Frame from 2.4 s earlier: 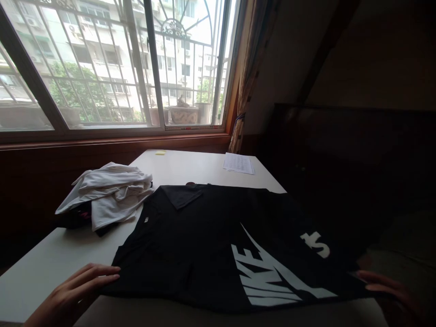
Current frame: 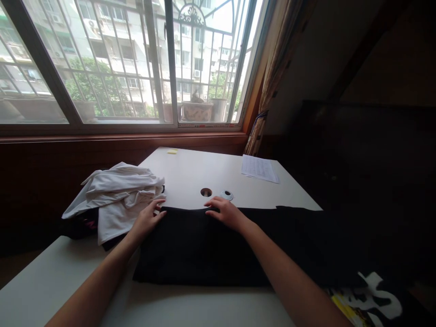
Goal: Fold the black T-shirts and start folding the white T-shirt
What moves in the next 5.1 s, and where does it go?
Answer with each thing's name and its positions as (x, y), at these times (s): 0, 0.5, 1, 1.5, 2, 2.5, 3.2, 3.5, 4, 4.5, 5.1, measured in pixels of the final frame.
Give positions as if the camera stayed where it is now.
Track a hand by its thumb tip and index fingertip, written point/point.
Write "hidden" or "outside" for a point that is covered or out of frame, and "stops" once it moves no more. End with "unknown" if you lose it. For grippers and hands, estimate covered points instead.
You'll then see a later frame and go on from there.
left hand: (167, 211)/(165, 202) (164, 206)/(163, 198) (169, 215)/(172, 209) (167, 215)/(168, 214) (165, 212)/(164, 212) (163, 210)/(163, 212) (162, 211)/(161, 212) (161, 211)/(161, 208) (164, 210)/(166, 199) (224, 236)/(222, 216) (184, 219)/(179, 204)
right hand: (208, 214)/(205, 208) (181, 219)/(177, 211) (186, 219)/(184, 216) (219, 214)/(219, 212) (231, 208)/(234, 211) (238, 208)/(242, 207) unknown

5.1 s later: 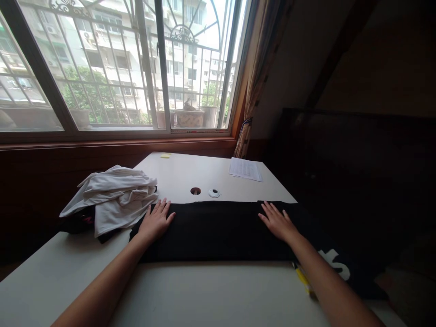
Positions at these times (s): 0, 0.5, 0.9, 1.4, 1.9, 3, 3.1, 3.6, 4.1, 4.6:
right hand: (261, 215)/(261, 205) (282, 219)/(280, 212) (286, 224)/(292, 224) (292, 227)/(295, 230) (307, 227)/(309, 232) (318, 226)/(317, 235) (319, 229)/(318, 239) (318, 233)/(320, 244) (313, 241)/(321, 251) (309, 234)/(317, 243)

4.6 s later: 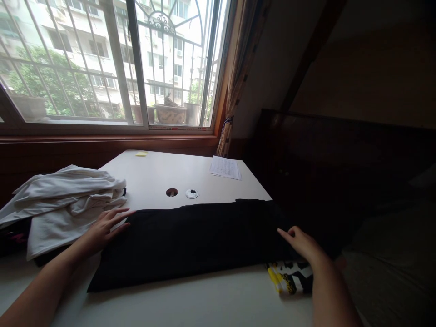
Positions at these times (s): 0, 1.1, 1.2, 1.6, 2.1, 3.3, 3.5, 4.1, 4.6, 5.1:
black Nike T-shirt: (201, 240) (203, 239) (201, 239) (181, 242) (160, 243) (180, 244) (179, 243) (183, 233) (184, 230) (181, 229)
left hand: (127, 226)/(134, 213) (132, 222)/(137, 212) (129, 218)/(134, 210) (125, 214)/(130, 208) (128, 217)/(134, 210) (140, 234)/(147, 233) (140, 235)/(147, 234) (143, 253)/(143, 257) (146, 238)/(156, 227) (143, 234)/(154, 229)
right hand: (281, 230)/(288, 238) (281, 221)/(284, 222) (276, 217)/(279, 215) (212, 200)/(212, 197) (177, 228)/(174, 223) (205, 227)/(202, 217) (181, 252)/(177, 231) (206, 228)/(201, 218) (207, 224)/(200, 220) (209, 237)/(205, 238)

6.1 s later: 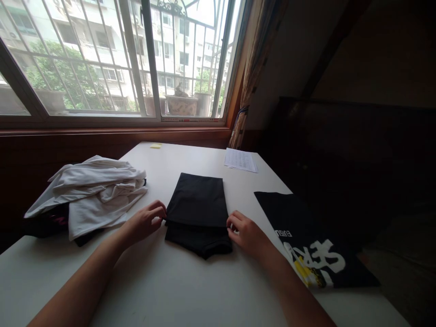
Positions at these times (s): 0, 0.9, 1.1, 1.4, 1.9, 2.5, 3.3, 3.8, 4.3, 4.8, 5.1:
left hand: (159, 218)/(165, 220) (160, 224)/(165, 223) (161, 225)/(165, 224) (164, 227)/(166, 226) (166, 229)/(172, 223) (165, 229)/(170, 225) (171, 230)/(170, 226) (170, 230)/(170, 226) (169, 228)/(167, 229) stops
right hand: (232, 228)/(228, 229) (233, 232)/(229, 233) (235, 232)/(231, 233) (236, 233)/(232, 233) (220, 234)/(215, 227) (218, 232)/(215, 236) (224, 231)/(220, 230) (227, 233)/(224, 236) (226, 239)/(224, 240) (229, 240)/(224, 241) (229, 240)/(227, 241)

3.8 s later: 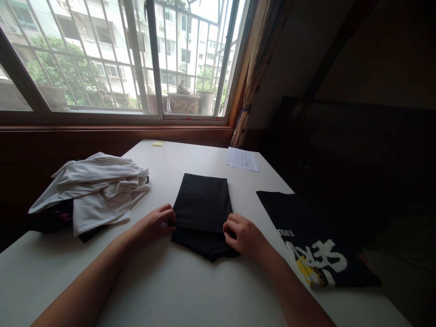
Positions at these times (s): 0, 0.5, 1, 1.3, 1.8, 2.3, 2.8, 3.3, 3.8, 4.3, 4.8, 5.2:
left hand: (173, 227)/(173, 224) (172, 226)/(171, 227) (170, 226)/(169, 228) (171, 226)/(171, 228) (173, 230)/(171, 230) (172, 232)/(174, 228) (170, 229)/(171, 228) (158, 210)/(162, 211) (186, 244)/(195, 240) (185, 247)/(194, 243) (191, 254)/(202, 251) (191, 256)/(202, 253)
right hand: (230, 232)/(227, 234) (228, 237)/(227, 238) (232, 238)/(227, 239) (232, 238)/(230, 240) (229, 228)/(235, 225) (232, 226)/(233, 218) (230, 231)/(229, 223) (217, 239)/(215, 240) (231, 215)/(225, 211) (232, 229)/(224, 229) (232, 224)/(226, 222) (241, 211)/(240, 199)

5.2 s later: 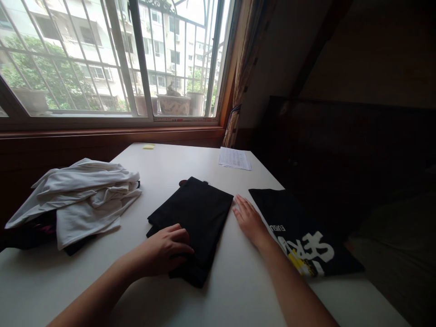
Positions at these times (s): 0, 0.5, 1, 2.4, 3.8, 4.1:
black Nike T-shirt: (192, 223) (192, 224) (192, 224) (201, 211) stops
left hand: (185, 260)/(196, 255) (184, 261)/(196, 257) (184, 262)/(196, 257) (169, 219)/(171, 211) (173, 219)/(179, 205) (174, 230)/(185, 215)
right hand: (234, 210)/(233, 198) (234, 208)/(235, 198) (233, 210)/(233, 199) (229, 222)/(221, 218) (231, 228)/(226, 210) (233, 228)/(226, 211)

